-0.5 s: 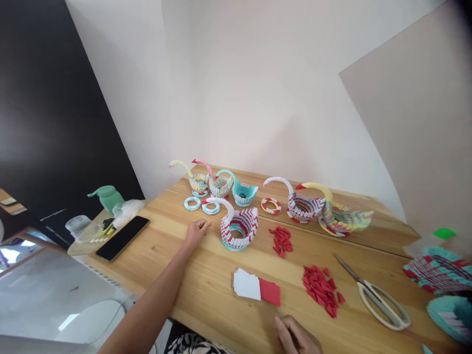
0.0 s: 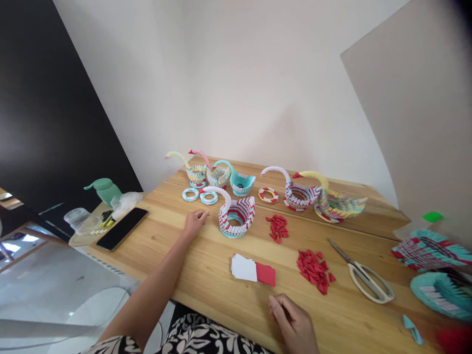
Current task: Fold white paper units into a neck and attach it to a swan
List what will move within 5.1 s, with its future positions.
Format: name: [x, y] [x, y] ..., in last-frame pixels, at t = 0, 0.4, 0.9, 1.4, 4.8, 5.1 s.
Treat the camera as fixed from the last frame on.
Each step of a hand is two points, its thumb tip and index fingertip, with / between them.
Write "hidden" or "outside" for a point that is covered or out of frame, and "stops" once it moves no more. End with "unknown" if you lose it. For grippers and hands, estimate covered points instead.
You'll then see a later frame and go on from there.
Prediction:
black marker pen: hidden hidden hidden hidden [171, 256] [181, 240]
left hand: [209, 211]/[206, 221] [209, 211]/[207, 221] [210, 211]/[208, 219] [187, 195]/[192, 189] unknown
right hand: [270, 300]/[274, 318] [271, 300]/[275, 319] [269, 300]/[273, 319] [280, 276]/[280, 285] [180, 249]/[173, 249] [186, 244]/[183, 243]

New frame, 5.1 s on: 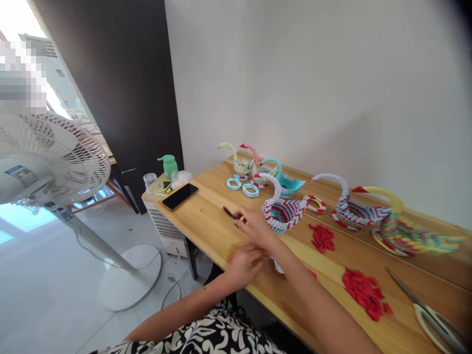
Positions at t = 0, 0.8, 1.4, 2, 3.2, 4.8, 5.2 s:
red, white and teal paper swan: [281, 211] [281, 211] [281, 211] [281, 211] [281, 211] [273, 213] [260, 261]
black marker pen: [232, 215] [296, 231] [352, 230] [339, 219] [297, 199] [314, 218] [294, 256]
black marker cap: [227, 210] [283, 242] [258, 239] stops
right hand: [237, 221]/[233, 219] [290, 231]/[290, 233] [351, 227]/[349, 229] [344, 217]/[341, 224] [288, 194]/[287, 189] [306, 213]/[303, 202] [279, 259]/[283, 236]

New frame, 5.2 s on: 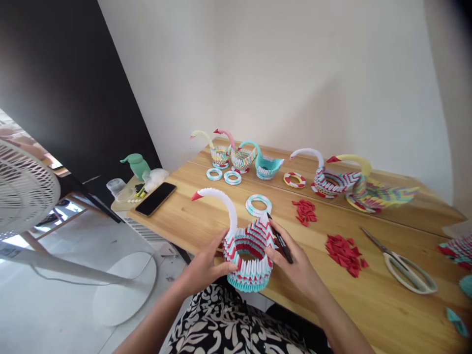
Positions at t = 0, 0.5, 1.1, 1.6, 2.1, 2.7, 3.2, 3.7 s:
red, white and teal paper swan: [249, 253] [253, 258] [250, 251] [246, 249] [227, 254] [223, 252] stops
black marker pen: [281, 241] [286, 246] [286, 245] [276, 229] [226, 229] stops
left hand: [235, 266]/[231, 229] [217, 240]/[213, 206] [219, 192]/[226, 184] [221, 191]/[227, 187] [221, 191]/[228, 191] [224, 194]/[228, 194] stops
right hand: [266, 248]/[268, 222] [273, 245]/[275, 226] [273, 247]/[273, 226] [267, 235]/[259, 212] [219, 226]/[207, 227] [217, 220]/[206, 217] stops

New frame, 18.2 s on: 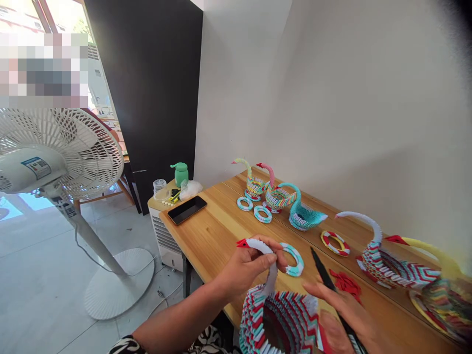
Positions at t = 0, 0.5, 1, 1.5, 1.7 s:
red, white and teal paper swan: [277, 317] [282, 332] [274, 324] [266, 320] [267, 321]
black marker pen: [336, 297] outside [321, 351] outside outside
left hand: [281, 256]/[280, 252] [286, 268]/[287, 262] [273, 279]/[277, 265] [244, 325]/[240, 282] [248, 323]/[243, 285]
right hand: [324, 317]/[315, 292] outside/[332, 327] outside/[306, 315] outside/[304, 323] outside/[307, 324]

